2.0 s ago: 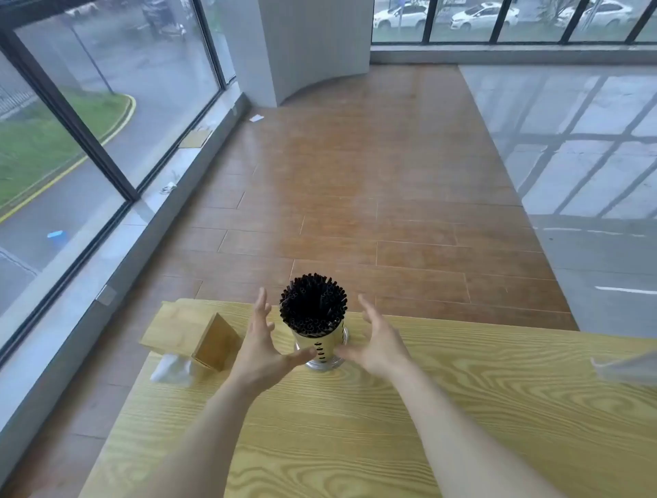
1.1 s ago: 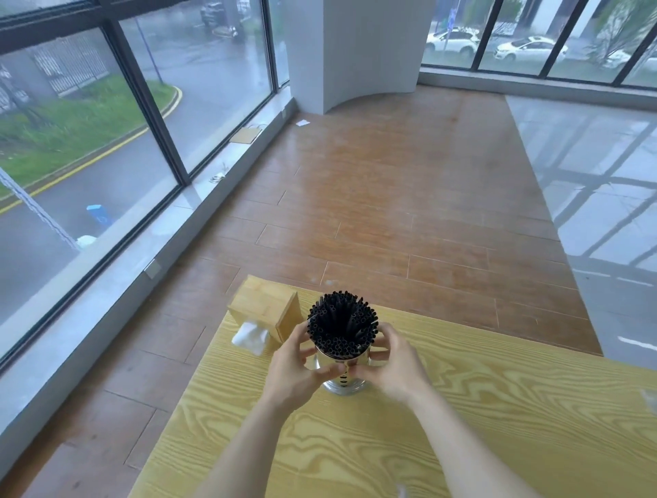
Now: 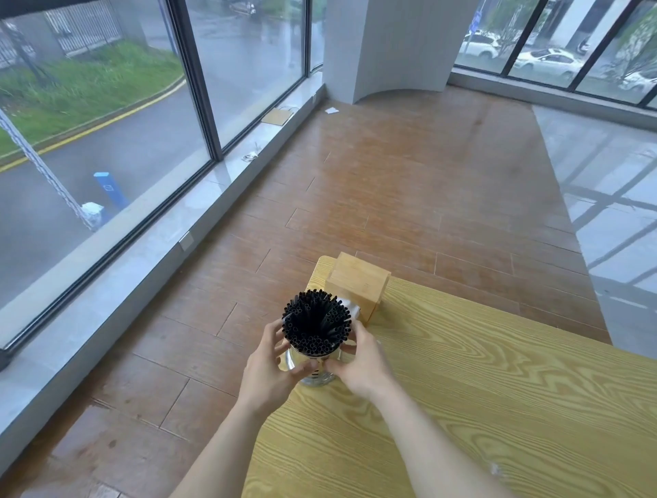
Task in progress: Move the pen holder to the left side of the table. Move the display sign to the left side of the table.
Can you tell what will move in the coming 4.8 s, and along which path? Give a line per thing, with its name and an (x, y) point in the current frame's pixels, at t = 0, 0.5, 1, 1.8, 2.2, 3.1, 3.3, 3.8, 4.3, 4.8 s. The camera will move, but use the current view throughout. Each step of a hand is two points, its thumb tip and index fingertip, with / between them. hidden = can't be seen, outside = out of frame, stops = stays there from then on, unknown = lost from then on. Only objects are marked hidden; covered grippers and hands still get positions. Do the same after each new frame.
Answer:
white acrylic display sign: outside outside outside outside outside outside (600, 347) (381, 370) (269, 403) (258, 405)
left hand: (320, 364)/(292, 320) (322, 398)/(290, 362) (540, 444)/(502, 363) outside outside outside outside/(627, 356) outside/(362, 450) outside outside
right hand: (323, 364)/(340, 321) (351, 380)/(378, 336) (552, 434)/(580, 383) outside outside outside outside (496, 440)/(502, 396) (331, 474)/(341, 428) (317, 474)/(329, 417)

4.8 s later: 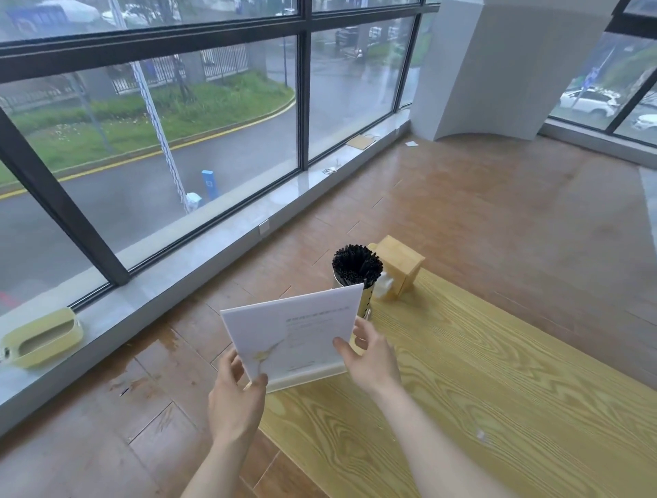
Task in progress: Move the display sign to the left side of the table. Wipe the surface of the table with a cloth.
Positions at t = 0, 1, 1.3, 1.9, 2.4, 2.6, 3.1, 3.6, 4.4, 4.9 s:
white acrylic display sign: (297, 338) (313, 333) stops
dark folded cloth: outside outside outside outside outside outside (516, 483) (505, 453) (437, 390) (446, 425)
left hand: (262, 377)/(243, 346) (465, 459)/(432, 403) outside/(512, 448) outside outside/(464, 458) (455, 484)/(418, 435) (450, 469)/(407, 431) (449, 470)/(407, 431) (395, 435)/(363, 411) (392, 433)/(362, 410)
right hand: (335, 341)/(351, 318) (523, 460)/(556, 432) outside outside outside outside/(546, 471) (479, 477)/(482, 438) (471, 440)/(475, 408) (410, 380)/(406, 356) (415, 433)/(409, 398)

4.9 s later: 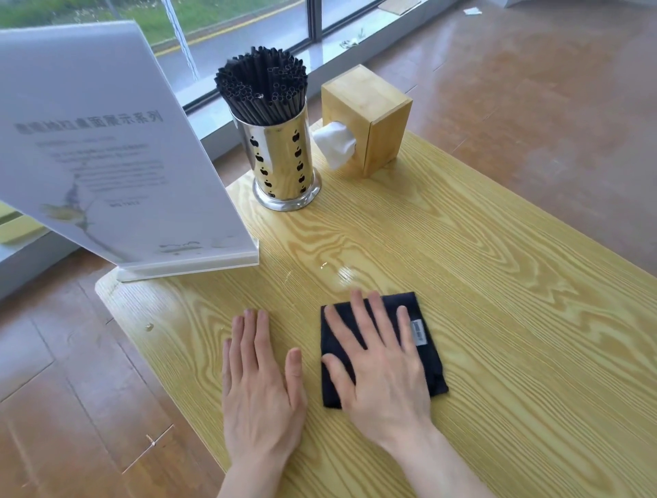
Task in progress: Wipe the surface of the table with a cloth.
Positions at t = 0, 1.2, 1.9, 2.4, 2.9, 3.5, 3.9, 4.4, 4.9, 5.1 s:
dark folded cloth: (380, 349) (316, 323) (482, 335) (342, 340) (436, 356) (352, 309) (347, 382) outside outside outside
left hand: (290, 349)/(260, 313) (282, 349)/(255, 308) (304, 354)/(269, 311) (295, 352)/(273, 311) (317, 362)/(281, 313) (289, 352)/(269, 310) (302, 391)/(293, 332) (392, 488)/(390, 410) outside outside
right hand: (331, 354)/(336, 306) (269, 353)/(262, 305) (438, 311)/(456, 275) (293, 339)/(303, 295) (387, 343)/(401, 299) (306, 302)/(319, 262) (284, 383)/(305, 332) (411, 490)/(441, 436) outside outside

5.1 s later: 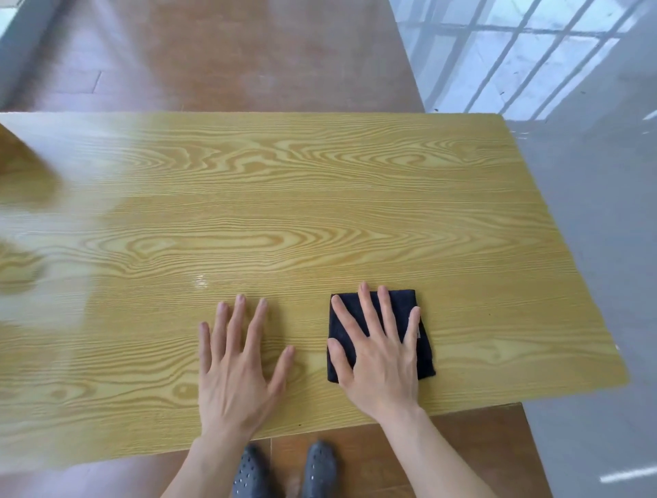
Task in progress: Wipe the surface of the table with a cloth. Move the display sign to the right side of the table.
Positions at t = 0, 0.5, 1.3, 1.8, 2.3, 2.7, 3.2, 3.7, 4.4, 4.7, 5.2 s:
white acrylic display sign: outside outside outside outside outside outside (57, 187) (348, 116) (465, 110) (463, 111) (465, 129)
dark folded cloth: (379, 336) (398, 338) (368, 301) (368, 301) (368, 301) (368, 301) (368, 301) hidden hidden hidden hidden
left hand: (289, 350)/(259, 304) (291, 352)/(259, 305) outside outside outside outside outside (266, 62)/(270, 85) (426, 68)/(430, 73) (436, 64)/(437, 56) (367, 72)/(357, 62)
right hand: (335, 340)/(341, 298) (352, 342)/(361, 297) outside/(33, 248) outside outside outside (79, 159)/(118, 165) (401, 74)/(418, 89) (530, 67)/(542, 65) (526, 72)/(539, 69) (472, 110)/(485, 110)

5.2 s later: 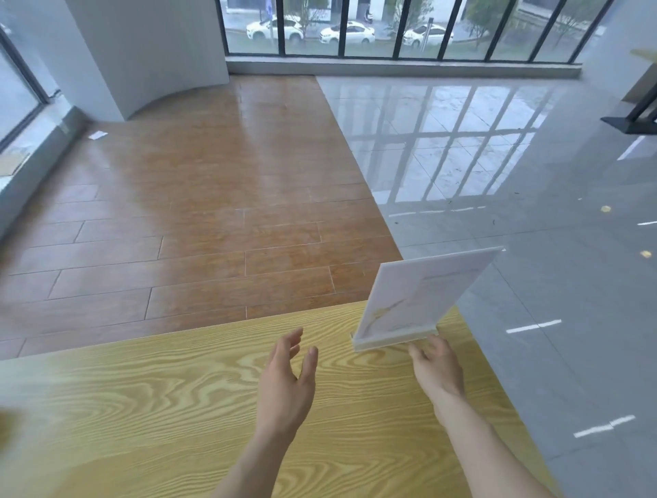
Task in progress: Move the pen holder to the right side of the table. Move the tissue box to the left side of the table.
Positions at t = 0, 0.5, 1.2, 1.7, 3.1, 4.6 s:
metal holder with black straws: outside outside outside outside (42, 372) (24, 375)
left hand: (312, 347)/(303, 328) outside/(0, 460) outside outside (28, 403)/(1, 358) outside
right hand: (413, 346)/(425, 334) (94, 478)/(143, 423) outside outside (39, 396)/(80, 343) outside

